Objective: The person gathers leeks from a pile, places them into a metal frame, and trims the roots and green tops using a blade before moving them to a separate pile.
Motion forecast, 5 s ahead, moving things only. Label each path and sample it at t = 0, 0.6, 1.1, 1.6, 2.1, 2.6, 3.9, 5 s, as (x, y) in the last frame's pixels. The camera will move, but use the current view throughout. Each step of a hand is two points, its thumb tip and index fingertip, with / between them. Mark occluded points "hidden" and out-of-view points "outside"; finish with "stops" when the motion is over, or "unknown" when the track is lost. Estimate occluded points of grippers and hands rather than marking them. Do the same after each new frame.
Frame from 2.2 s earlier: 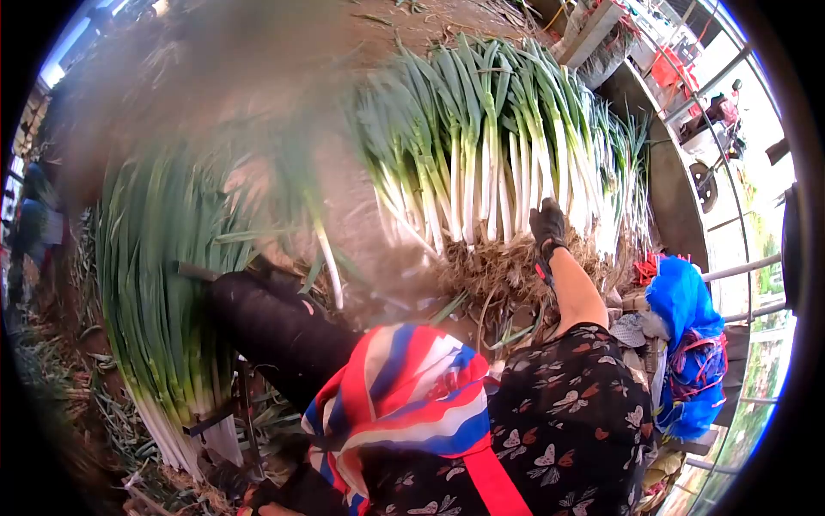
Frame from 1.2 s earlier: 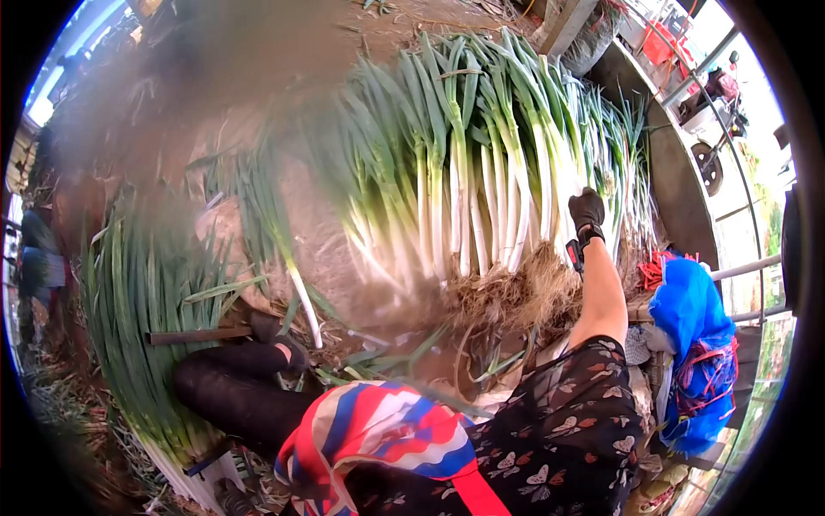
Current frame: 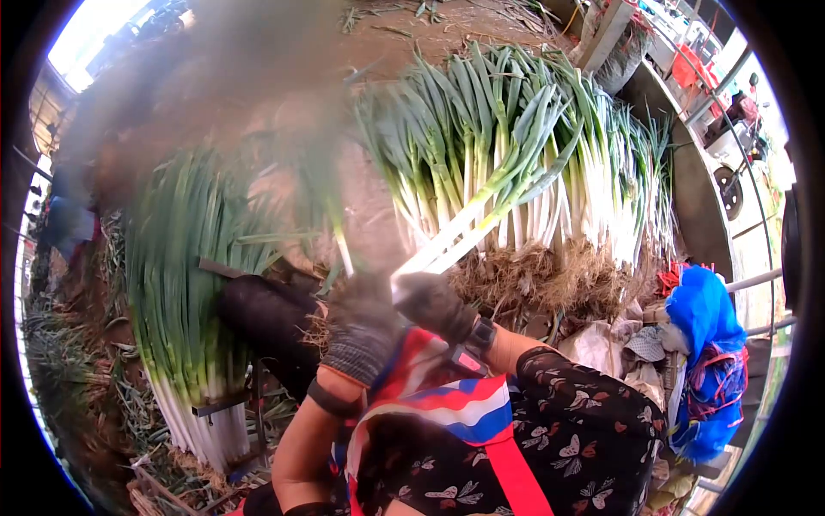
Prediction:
first handful of leeks: (480, 217) (445, 259) (265, 293) (161, 376) (166, 384) (166, 378) hidden hidden
second handful of leeks: hidden hidden hidden hidden hidden hidden (456, 201) (534, 156)
left hand: (399, 300)/(377, 284) (333, 343)/(329, 341) (223, 427)/(219, 430) (184, 449)/(177, 452) (184, 441)/(175, 451) (181, 438)/(170, 447) (206, 458)/(194, 462) (237, 394)/(231, 393)
right hand: (399, 291)/(391, 286) (446, 252)/(438, 223) (240, 282)/(224, 282) (166, 376)/(148, 369) (155, 374)/(144, 378) (157, 367)/(145, 375) (402, 241)/(406, 231) (531, 196)/(528, 198)

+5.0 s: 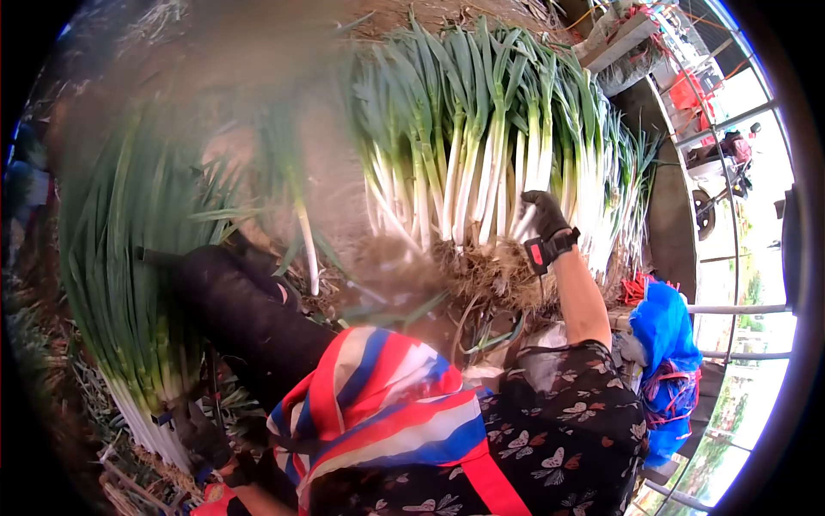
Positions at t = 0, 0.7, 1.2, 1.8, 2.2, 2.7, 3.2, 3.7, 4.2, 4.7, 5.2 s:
second handful of leeks: (536, 157) (447, 204) (366, 259) (282, 375) (119, 427) (133, 442) (132, 430) hidden hidden hidden hidden
left hand: (198, 405)/(191, 403) (398, 308)/(396, 277) (272, 345)/(268, 322) (247, 438)/(234, 435) (162, 452)/(152, 453) (163, 453)/(154, 459) (148, 427)/(141, 431) (144, 427)/(131, 424) (149, 422)/(137, 419) (129, 411)/(119, 417) (111, 375)/(109, 386)
right hand: (526, 199)/(521, 200) (380, 283)/(372, 266) (407, 238)/(386, 208) (333, 309)/(313, 303) (105, 338)/(95, 344) (142, 396)/(118, 390) (146, 398)/(119, 388) (129, 385)/(113, 375) (128, 382)/(122, 366) (143, 372)/(128, 365) (109, 386)/(101, 373)

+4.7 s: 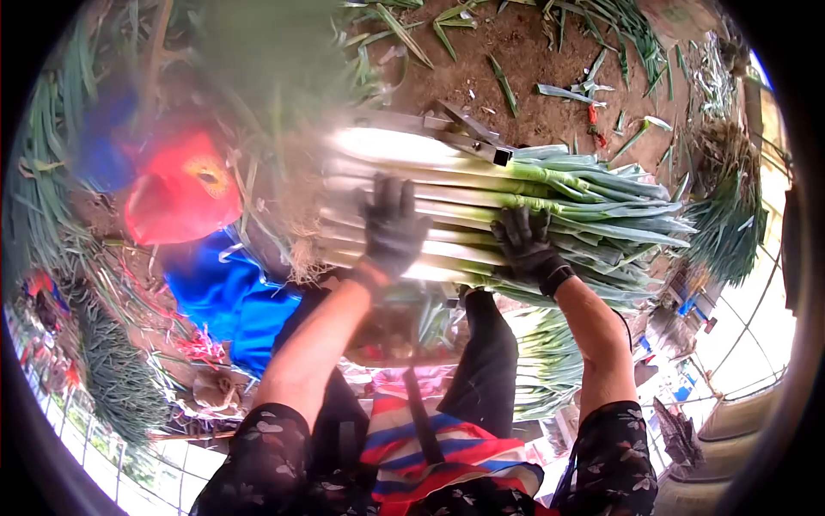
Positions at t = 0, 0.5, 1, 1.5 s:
left hand: (432, 213)/(412, 173) (488, 190)/(464, 156) stops
right hand: (494, 275)/(494, 224) (505, 265)/(510, 205) (523, 204)/(531, 158) (487, 78)/(479, 110)

